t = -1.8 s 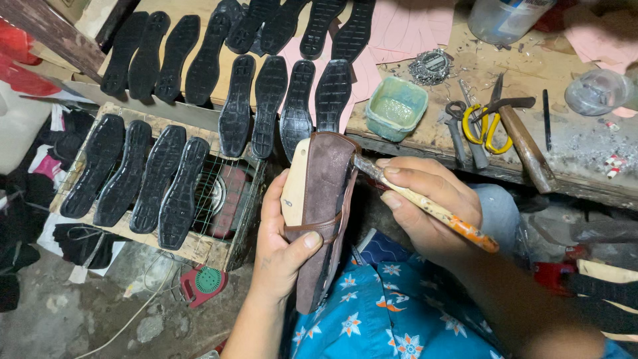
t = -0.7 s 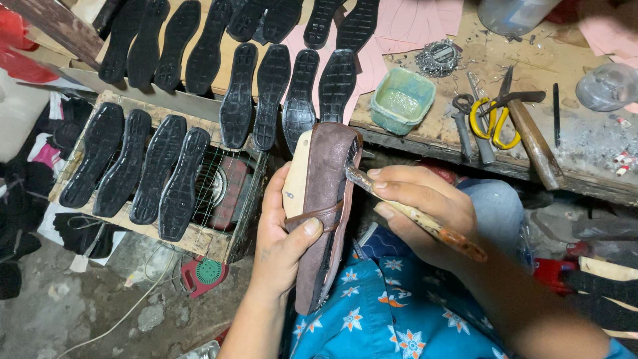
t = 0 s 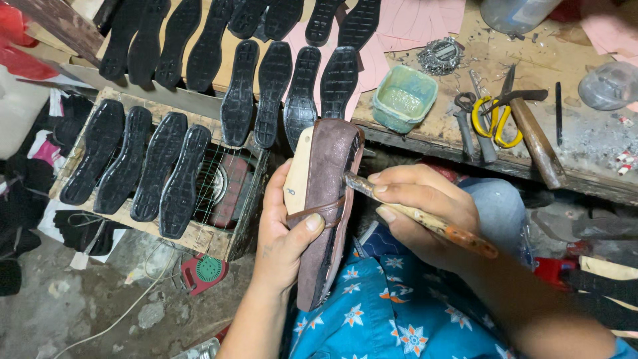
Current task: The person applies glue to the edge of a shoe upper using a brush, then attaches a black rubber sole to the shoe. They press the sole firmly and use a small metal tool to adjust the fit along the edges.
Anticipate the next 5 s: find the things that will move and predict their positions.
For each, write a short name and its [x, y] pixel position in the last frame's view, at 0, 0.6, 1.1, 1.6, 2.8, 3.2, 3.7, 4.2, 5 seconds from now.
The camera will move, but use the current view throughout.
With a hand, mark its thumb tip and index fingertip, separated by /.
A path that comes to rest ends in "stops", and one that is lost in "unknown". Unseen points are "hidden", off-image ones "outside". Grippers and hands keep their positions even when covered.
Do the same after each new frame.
brown shoe upper on a wooden last: [324, 201] [324, 201] [324, 202] [327, 197] [320, 191] [315, 188] [311, 185] [312, 183] [330, 194]
glue brush with orange-tipped handle: [420, 216] [424, 224] [429, 219] [423, 226] [410, 229] [413, 225] [402, 235] [403, 256] [417, 181]
left hand: [319, 217]/[299, 162] [323, 219]/[297, 160] [324, 218]/[299, 160] [318, 204]/[303, 154] [316, 189]/[296, 150] [314, 190]/[289, 150] [313, 190]/[279, 151] [309, 185]/[282, 148] [300, 174]/[324, 158]
right hand: [387, 213]/[384, 192] [391, 228]/[382, 210] [392, 225]/[386, 208] [387, 225]/[381, 204] [374, 225]/[368, 210] [380, 224]/[375, 204] [373, 236]/[364, 215] [370, 250]/[363, 238] [386, 195]/[386, 180]

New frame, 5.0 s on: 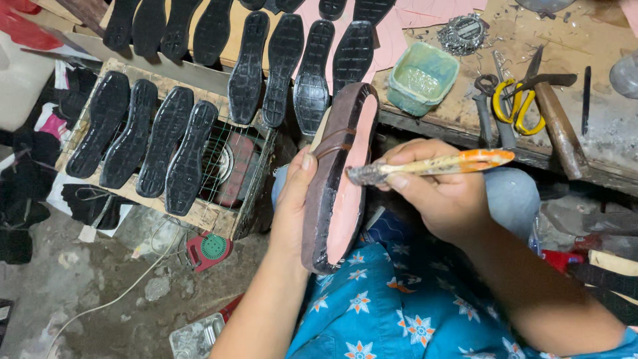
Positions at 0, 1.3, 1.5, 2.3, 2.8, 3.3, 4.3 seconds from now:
brown shoe upper on a wooden last: [339, 177] [336, 165] [333, 165] [332, 165] [335, 164] [344, 174] [265, 208]
glue brush with orange-tipped handle: [431, 167] [438, 225] [436, 231] [429, 256] [441, 229] [447, 231] [448, 51]
left hand: [309, 154]/[334, 139] [330, 166]/[301, 131] [326, 162]/[299, 131] [320, 154]/[298, 133] [325, 154]/[308, 132] [326, 145]/[349, 119] [226, 218]/[267, 202]
right hand: [397, 180]/[398, 164] [397, 226]/[398, 202] [396, 232]/[396, 208] [394, 255]/[388, 234] [398, 243]/[397, 221] [405, 233]/[405, 218] [434, 59]/[446, 46]

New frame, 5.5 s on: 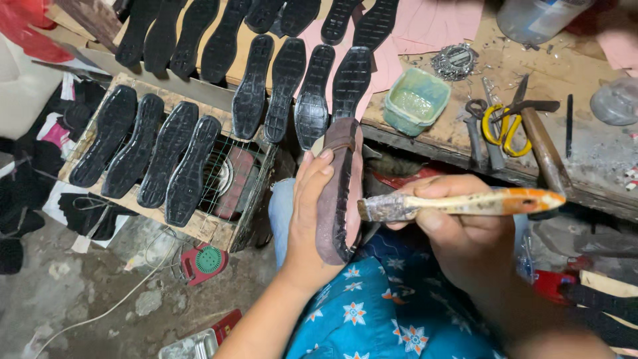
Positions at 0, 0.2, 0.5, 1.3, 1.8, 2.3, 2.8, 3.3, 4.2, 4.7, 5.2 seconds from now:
brown shoe upper on a wooden last: [340, 187] [346, 183] [347, 182] [351, 185] [346, 184] [348, 187] [344, 187] [342, 188] [341, 192] [356, 212] [353, 212]
glue brush with orange-tipped handle: [459, 204] [464, 221] [479, 247] [470, 239] [459, 265] [462, 240] [461, 260] [460, 270] [450, 273] [460, 265] [456, 270]
left hand: [361, 212]/[327, 168] [364, 209]/[338, 171] [364, 209]/[344, 178] [370, 218]/[348, 175] [359, 217]/[345, 170] [364, 221]/[345, 173] [364, 221]/[342, 167] [374, 234]/[337, 165] [359, 220]/[338, 159] [370, 236]/[352, 171] [376, 225]/[352, 173]
right hand: [427, 214]/[429, 193] [422, 222]/[431, 200] [423, 242]/[430, 222] [416, 235]/[420, 215] [411, 265]/[415, 239] [415, 238]/[417, 217] [412, 260]/[411, 234] [410, 268]/[413, 245] [401, 267]/[403, 245] [409, 260]/[414, 240] [403, 263]/[403, 240]

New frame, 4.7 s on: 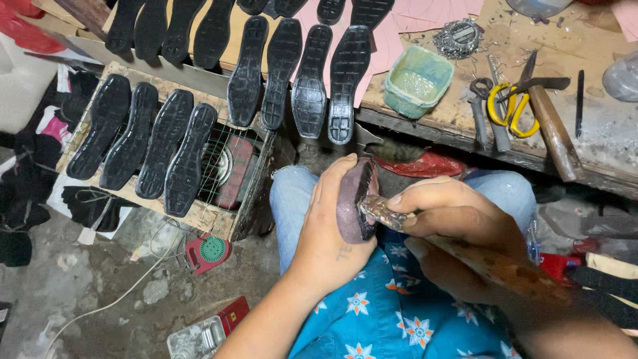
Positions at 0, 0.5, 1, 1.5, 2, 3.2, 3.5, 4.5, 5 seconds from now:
brown shoe upper on a wooden last: [356, 199] [353, 199] [354, 201] [355, 201] [354, 199] [331, 183] [331, 196] stops
glue brush with orange-tipped handle: [464, 252] [459, 257] [453, 247] [447, 249] [445, 243] [485, 195] [429, 194] [418, 210] [419, 222]
left hand: [371, 224]/[351, 158] [377, 213]/[351, 160] [376, 230]/[362, 172] [378, 230]/[359, 169] [378, 242]/[383, 205] [314, 179]/[309, 117] [309, 179]/[330, 116] [309, 167]/[335, 121] [298, 161]/[328, 128]
right hand: [411, 247]/[415, 227] [405, 251]/[404, 227] [406, 244]/[406, 227] [404, 246]/[399, 228] [401, 236]/[400, 227] [434, 194]/[442, 174] [401, 193]/[404, 167] [389, 210]/[383, 189] [389, 224]/[385, 204]

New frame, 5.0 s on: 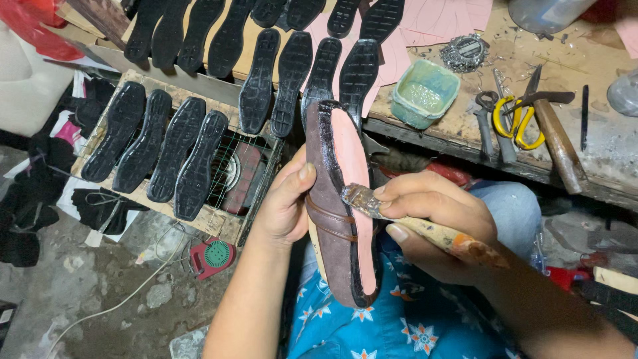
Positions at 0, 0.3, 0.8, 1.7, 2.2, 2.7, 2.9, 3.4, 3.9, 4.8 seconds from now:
brown shoe upper on a wooden last: [340, 202] [339, 202] [341, 201] [342, 198] [337, 193] [334, 189] [334, 189] [334, 190] [350, 220] [341, 208]
glue brush with orange-tipped handle: [425, 228] [425, 233] [430, 233] [435, 238] [433, 236] [431, 248] [430, 247] [420, 256] [429, 182] [406, 207]
left hand: [307, 168]/[337, 136] [304, 167]/[333, 133] [305, 165]/[336, 133] [307, 164]/[334, 132] [297, 154]/[325, 129] [294, 152]/[317, 131] [293, 151]/[316, 131] [294, 152]/[317, 135] [318, 164]/[350, 167] [309, 154]/[332, 151]
right hand: [395, 231]/[391, 211] [397, 234]/[390, 215] [400, 232]/[396, 213] [400, 236]/[397, 222] [398, 235]/[395, 218] [399, 247]/[393, 230] [400, 243]/[395, 225] [389, 243]/[385, 234] [401, 198]/[406, 186] [390, 218]/[388, 210]

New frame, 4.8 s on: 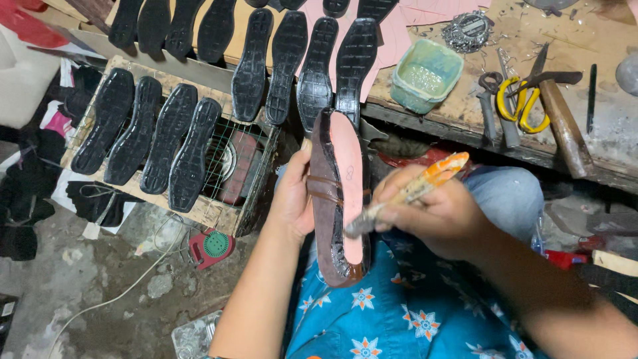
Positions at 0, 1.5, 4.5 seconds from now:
brown shoe upper on a wooden last: [340, 197] [335, 173] hidden
glue brush with orange-tipped handle: [407, 195] [456, 105] [456, 105]
left hand: [306, 142]/[329, 138] [272, 136]/[307, 118] [342, 201]/[334, 189]
right hand: [390, 207]/[388, 199] [463, 88]/[473, 69] unknown

